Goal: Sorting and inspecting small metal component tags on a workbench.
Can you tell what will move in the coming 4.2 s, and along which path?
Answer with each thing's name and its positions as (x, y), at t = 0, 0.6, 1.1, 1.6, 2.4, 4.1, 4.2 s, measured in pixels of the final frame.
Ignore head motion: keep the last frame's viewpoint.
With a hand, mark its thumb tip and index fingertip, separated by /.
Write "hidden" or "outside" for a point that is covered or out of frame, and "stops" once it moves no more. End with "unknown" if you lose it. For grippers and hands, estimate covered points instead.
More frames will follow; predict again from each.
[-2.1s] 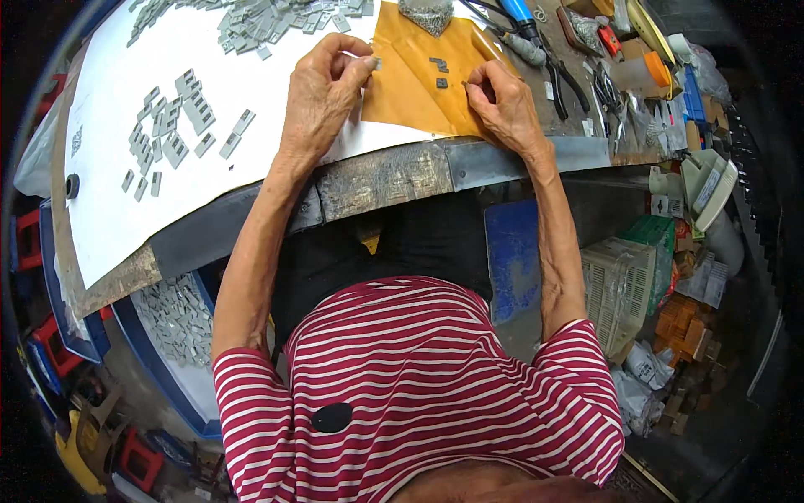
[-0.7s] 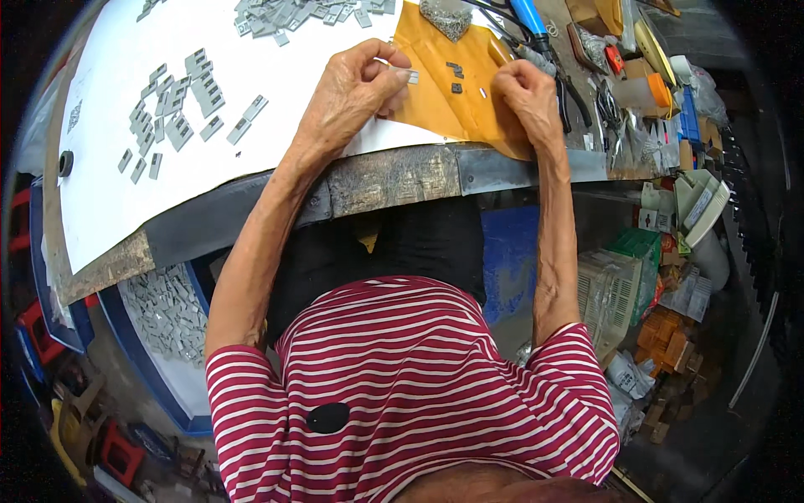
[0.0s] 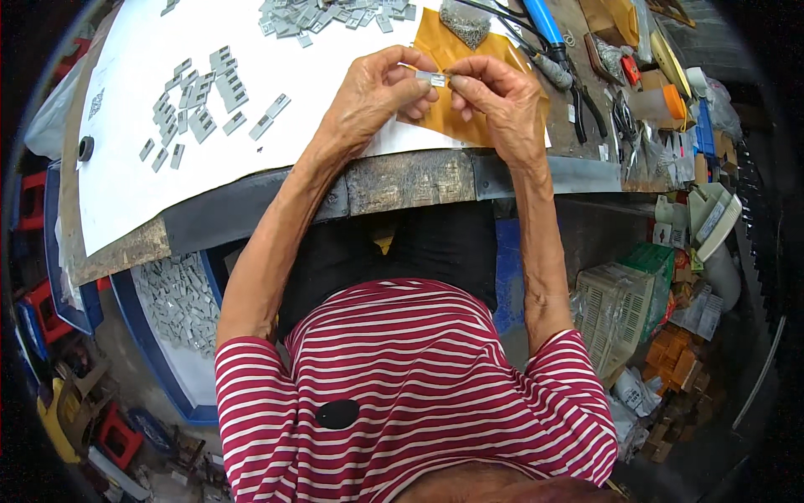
left hand: (430, 82)/(434, 70) (431, 91)/(438, 86) (423, 88)/(432, 81) (424, 88)/(428, 82) (425, 86)/(425, 76) (296, 46)/(280, 47) (306, 39)/(286, 43)
right hand: (459, 78)/(451, 74) (449, 92)/(449, 84) (443, 86)/(440, 85) (439, 85)/(437, 87) (445, 81)/(436, 79) (508, 108)/(499, 101) (509, 112)/(501, 105)

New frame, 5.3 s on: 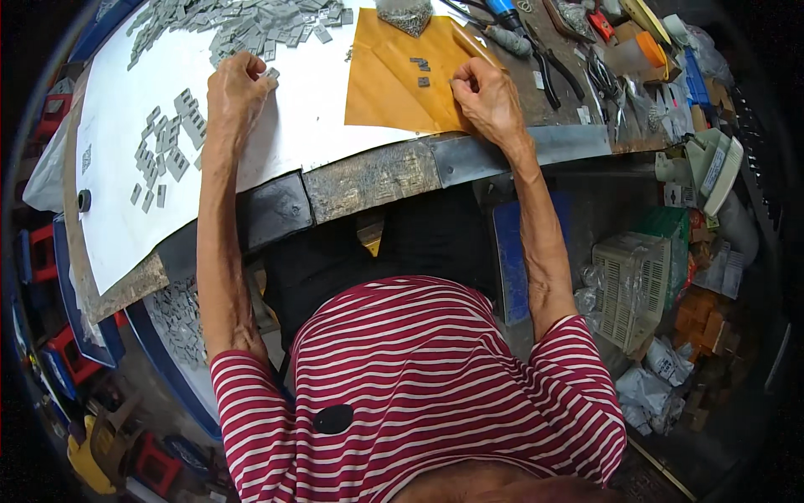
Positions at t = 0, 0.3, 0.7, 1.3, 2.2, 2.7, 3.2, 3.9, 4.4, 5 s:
gray rectangular metal tag: (270, 75) (251, 93) (226, 118) stops
gray rectangular metal tag: hidden (284, 66) (362, 60) (378, 70) (383, 83) (384, 81) stops
left hand: (267, 79)/(260, 76) (281, 66)/(280, 66) (358, 63)/(367, 53) (369, 75)/(373, 62) (373, 82)/(381, 75) (371, 80)/(379, 74) (373, 80)/(380, 74) (366, 75)/(370, 64) (368, 79)/(375, 72) (368, 78)/(376, 70)
right hand: (457, 80)/(462, 79) (457, 79)/(464, 78) (461, 76)/(466, 72) (397, 67)/(391, 63) (389, 79)/(390, 76) (390, 75)/(390, 75) (387, 76)/(388, 77) (394, 70)/(384, 65) stops

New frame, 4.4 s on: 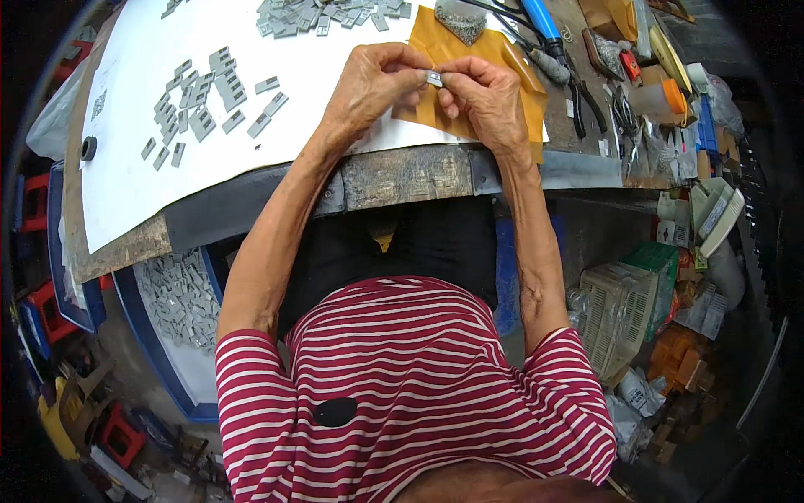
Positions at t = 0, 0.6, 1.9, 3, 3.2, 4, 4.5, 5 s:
gray rectangular metal tag: (433, 78) (432, 77) (247, 145) (201, 151) (203, 151) (213, 149) stops
tiny dark metal insert: hidden hidden hidden (466, 69) (461, 66) hidden hidden (505, 86)
left hand: (423, 76)/(428, 71) (422, 76)/(430, 69) (242, 130)/(237, 119) (204, 159)/(199, 146) (209, 147)/(206, 132) (380, 21)/(376, 7) (379, 24)/(378, 9) (386, 25)/(386, 12)
right hand: (447, 76)/(438, 73) (448, 74)/(437, 71) (455, 71)/(445, 66) (478, 68)/(479, 64) (472, 66)/(473, 60) (498, 84)/(504, 84) (515, 88)/(514, 90) (511, 88)/(506, 82)

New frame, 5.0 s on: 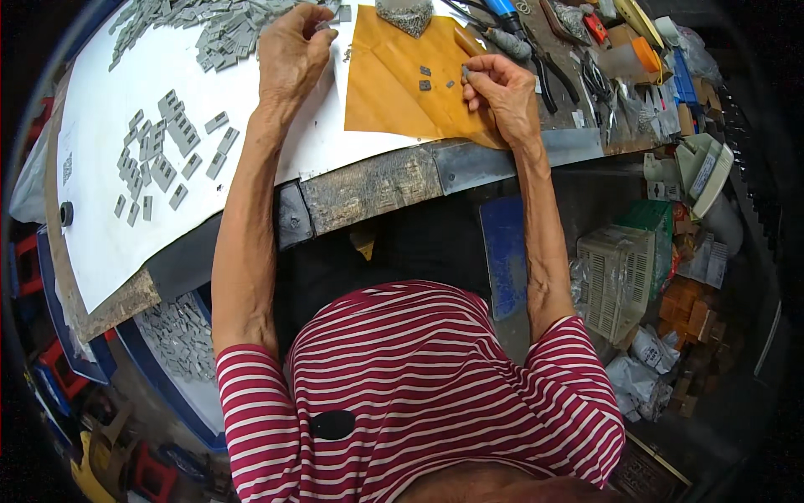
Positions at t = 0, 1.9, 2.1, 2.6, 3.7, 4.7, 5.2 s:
gray rectangular metal tag: (323, 25) (336, 29) (337, 29) (336, 25) (336, 29) (347, 24) (349, 26)
tiny dark metal insert: (465, 72) (453, 73) (452, 74) (453, 74) (448, 75) hidden hidden
left hand: (328, 32)/(327, 19) (343, 35)/(347, 20) (340, 35)/(344, 20) (340, 30)/(348, 15) (345, 34)/(346, 19) (359, 28)/(360, 13) (356, 27)/(359, 17)

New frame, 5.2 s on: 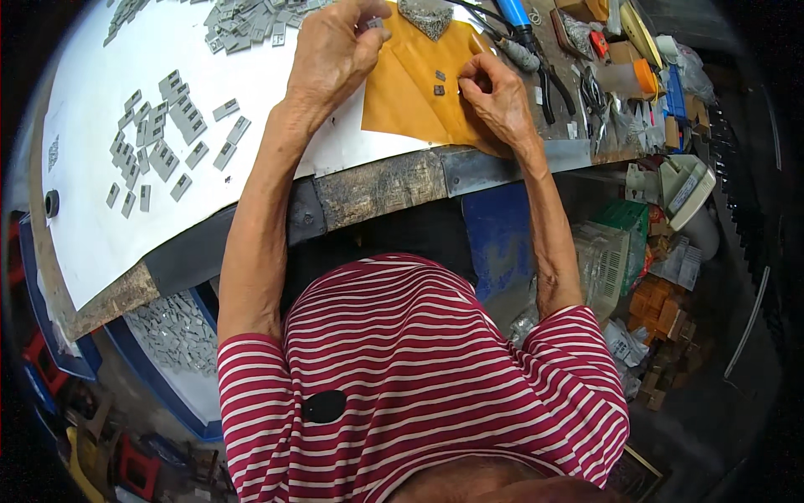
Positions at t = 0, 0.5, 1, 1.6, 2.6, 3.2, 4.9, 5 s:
gray rectangular metal tag: (376, 24) (387, 42) (387, 42) (392, 44) (408, 53) (403, 61) (419, 69) (420, 70)
tiny dark metal insert: hidden (459, 78) hidden hidden (433, 51) hidden hidden hidden
left hand: (383, 27)/(386, 16) (392, 45)/(392, 30) (390, 44)/(389, 28) (392, 45)/(394, 31) (409, 41)/(422, 35) (409, 45)/(413, 38) (415, 58)/(424, 50) (416, 58)/(424, 50)
right hand: (467, 81)/(469, 76) (467, 77)/(469, 72) (463, 76)/(466, 77) (462, 79)/(467, 73) (442, 53)/(432, 51) (419, 69)/(416, 58) (430, 64)/(428, 59) (432, 64)/(430, 58)

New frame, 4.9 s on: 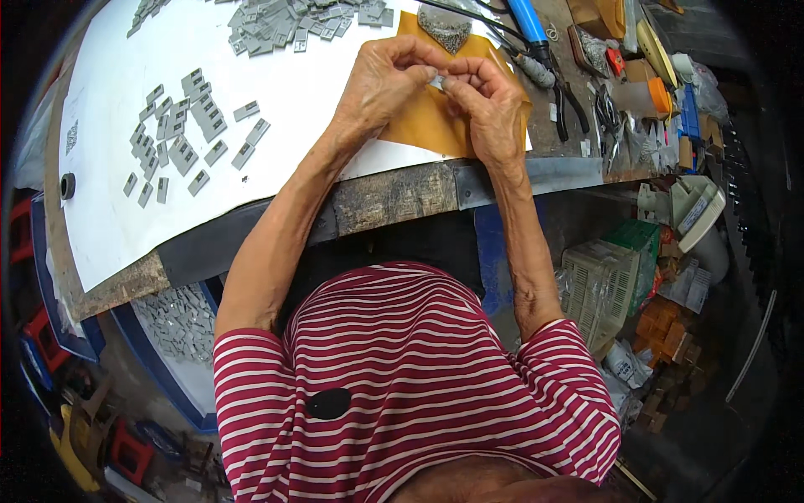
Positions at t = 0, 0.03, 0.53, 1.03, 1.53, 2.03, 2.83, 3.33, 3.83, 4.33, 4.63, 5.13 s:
gray rectangular metal tag: (437, 82) (438, 82) (453, 88) (379, 107) (299, 138) (272, 154) (261, 148) stops
left hand: (434, 71)/(442, 63) (435, 71)/(443, 63) (447, 90)/(453, 76) (440, 92)/(431, 83) (300, 149)/(289, 139) (266, 164)/(260, 156) (255, 156)/(249, 146) (298, 139)/(297, 128) (376, 20)/(372, 9) (378, 15)/(366, 9) (382, 18)/(372, 9) (430, 63)/(421, 51)
right hand: (448, 77)/(446, 72) (449, 77)/(448, 71) (465, 84)/(463, 78) (455, 86)/(453, 79) (429, 103)/(422, 97) (507, 103)/(501, 95) (491, 99)/(495, 96) (495, 102)/(500, 99) (491, 99)/(495, 96) (480, 91)/(472, 86) (488, 87)/(479, 86) (486, 89)/(479, 91)

